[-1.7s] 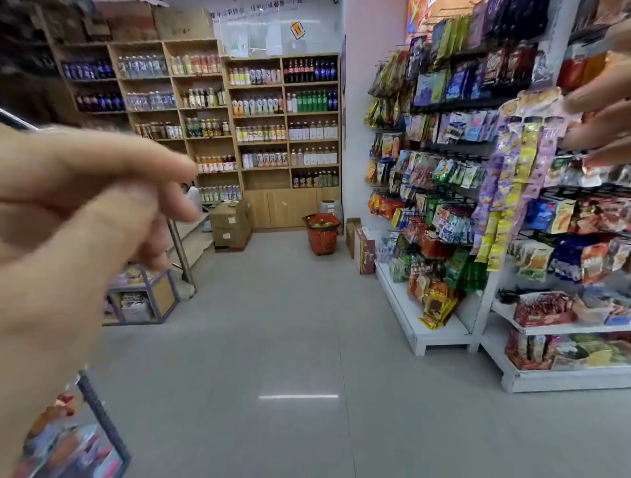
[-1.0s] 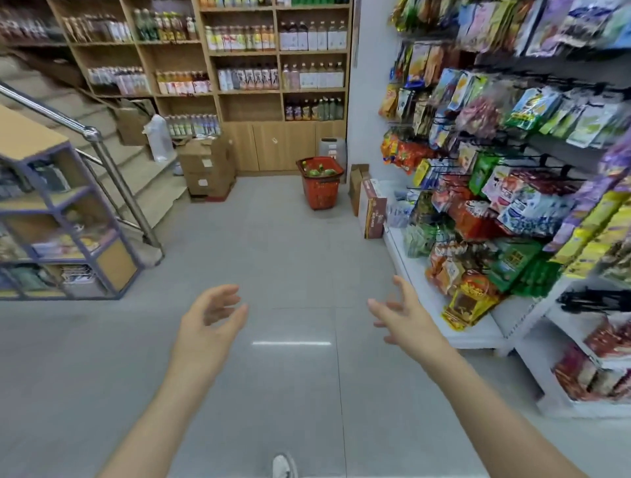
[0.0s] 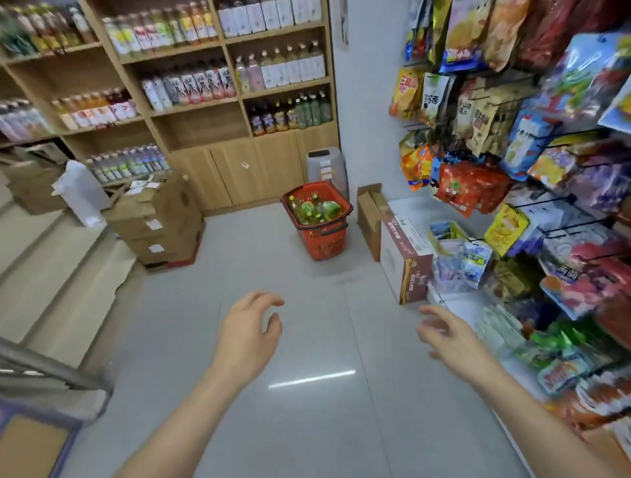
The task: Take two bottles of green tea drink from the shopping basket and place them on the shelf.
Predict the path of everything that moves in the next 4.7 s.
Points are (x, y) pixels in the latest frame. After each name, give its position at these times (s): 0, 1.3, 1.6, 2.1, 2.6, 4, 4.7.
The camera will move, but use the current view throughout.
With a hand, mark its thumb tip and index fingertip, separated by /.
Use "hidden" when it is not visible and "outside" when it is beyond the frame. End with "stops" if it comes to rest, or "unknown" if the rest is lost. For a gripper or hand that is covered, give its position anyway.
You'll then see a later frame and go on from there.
small green tea bottle: hidden hidden (313, 205) (313, 213) (318, 194) (252, 94) (222, 99)
small green tea bottle: hidden hidden (305, 200) (307, 206) hidden (243, 87) (200, 98)
left hand: (274, 317)/(282, 303) (297, 178)/(302, 179) (306, 199)/(308, 200) (309, 206)/(312, 205) (313, 184)/(315, 185) (240, 81)/(237, 76) (206, 96)/(200, 91)
right hand: (415, 327)/(412, 316) (325, 177)/(328, 184) (321, 192)/(327, 197) (306, 209)/(319, 205) (313, 190)/(321, 192) (251, 92)/(257, 98) (217, 97)/(225, 99)

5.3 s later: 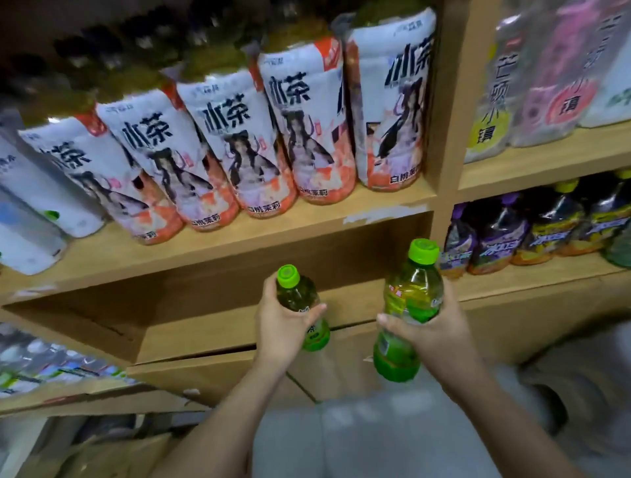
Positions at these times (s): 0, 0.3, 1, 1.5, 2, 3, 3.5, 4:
small green tea bottle: (407, 311) (354, 290) (345, 294) (365, 262) (357, 233) (358, 214) (358, 214) (345, 243)
small green tea bottle: (303, 309) (300, 285) (305, 306) (318, 268) (329, 236) (331, 223) (332, 224) (324, 249)
left hand: (330, 307)/(293, 277) (322, 277)/(295, 258) (324, 318)/(307, 310) (332, 287)/(314, 268) (340, 251)/(317, 220) (338, 230)/(326, 217) (341, 230)/(331, 222) (369, 257)/(375, 248)
right hand: (376, 323)/(404, 279) (332, 293)/(360, 260) (333, 313)/(352, 279) (356, 278)/(374, 248) (353, 241)/(365, 227) (356, 227)/(370, 213) (354, 233)/(363, 218) (389, 304)/(386, 301)

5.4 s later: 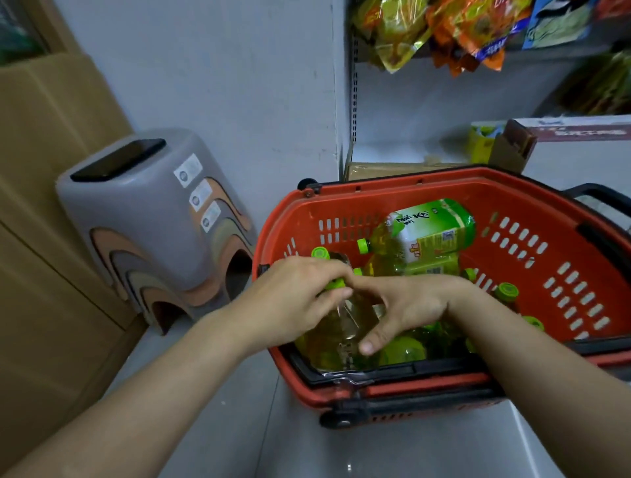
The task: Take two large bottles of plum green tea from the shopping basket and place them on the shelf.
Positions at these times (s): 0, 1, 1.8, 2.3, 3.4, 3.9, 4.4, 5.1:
large plum green tea bottle: (337, 327) (362, 242) (347, 221) (14, 201) hidden hidden hidden hidden
large green tea bottle: (424, 233) (420, 228) (400, 235) (185, 103) hidden hidden hidden hidden
left hand: (355, 288)/(359, 281) (383, 237)/(336, 199) (369, 228)/(316, 186) outside unknown
right hand: (358, 357)/(323, 284) (417, 248)/(417, 186) (398, 262)/(407, 216) (168, 143)/(237, 115) unknown

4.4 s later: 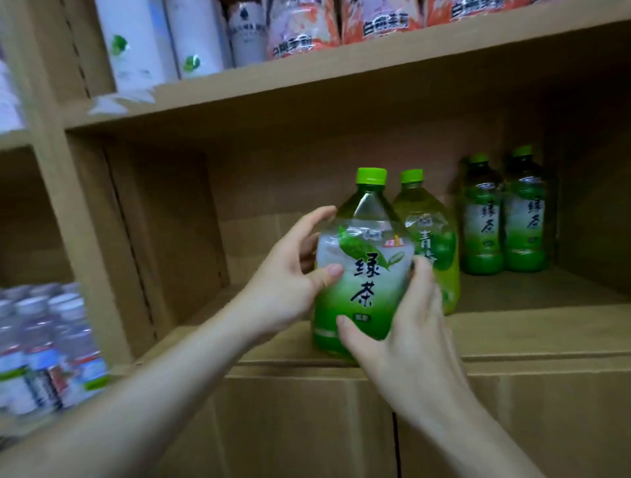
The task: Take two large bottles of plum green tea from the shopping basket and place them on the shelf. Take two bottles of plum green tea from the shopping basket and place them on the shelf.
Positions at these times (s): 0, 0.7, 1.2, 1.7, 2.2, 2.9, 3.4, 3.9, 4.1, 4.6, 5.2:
large plum green tea bottle: (426, 244) (426, 244) (426, 244) (426, 244) (416, 247) (321, 239) stops
large green tea bottle: (363, 268) (250, 264) (241, 252) stops
left hand: (341, 271)/(338, 212) (259, 298)/(245, 222) (240, 280)/(230, 218) (268, 266)/(250, 221) (425, 279)/(382, 204) (322, 259)/(304, 212) (311, 248)/(298, 214) (537, 278)/(554, 300) unknown
right hand: (331, 322)/(408, 245) (263, 301)/(268, 266) (245, 284)/(252, 248) (305, 234)/(309, 184) (391, 259)/(428, 193) (325, 248)/(329, 215) (332, 260)/(326, 226) outside unknown

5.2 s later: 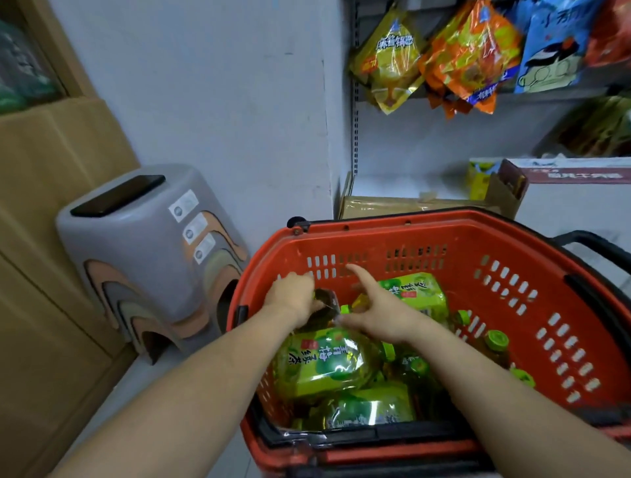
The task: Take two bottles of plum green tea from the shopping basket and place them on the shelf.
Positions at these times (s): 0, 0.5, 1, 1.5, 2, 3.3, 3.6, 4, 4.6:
large green tea bottle: (317, 307) (352, 275) (381, 268) (406, 233) (397, 216) hidden hidden hidden hidden
large plum green tea bottle: (325, 362) (325, 362) (342, 365) (339, 320) (259, 243) hidden hidden hidden hidden
left hand: (319, 298)/(307, 282) (332, 197)/(325, 215) (333, 400)/(353, 319) (335, 353)/(341, 281) (272, 261)/(240, 205) unknown
right hand: (335, 321)/(345, 261) (346, 291)/(352, 247) (370, 264)/(382, 252) (397, 229)/(405, 222) (403, 202)/(392, 200) unknown

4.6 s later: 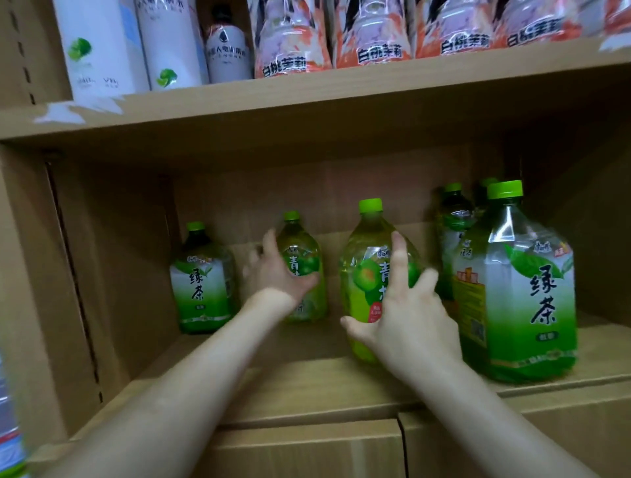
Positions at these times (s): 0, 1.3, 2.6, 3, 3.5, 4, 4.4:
large plum green tea bottle: (299, 268) (295, 266) (263, 266) stops
large green tea bottle: (517, 288) (517, 288) (256, 309) (197, 302) (184, 291) (181, 293) (175, 293)
large plum green tea bottle: (380, 283) (345, 262) stops
left hand: (318, 274)/(275, 229) (314, 293)/(285, 240) (246, 330)/(228, 250) (194, 350)/(186, 259) (174, 326)/(189, 279) (190, 334)/(191, 273) (207, 313)/(213, 264)
right hand: (337, 319)/(399, 229) (337, 286)/(356, 227) (232, 311)/(269, 239) (201, 309)/(212, 240) (183, 316)/(194, 241) (201, 317)/(207, 264) (280, 317)/(262, 299)

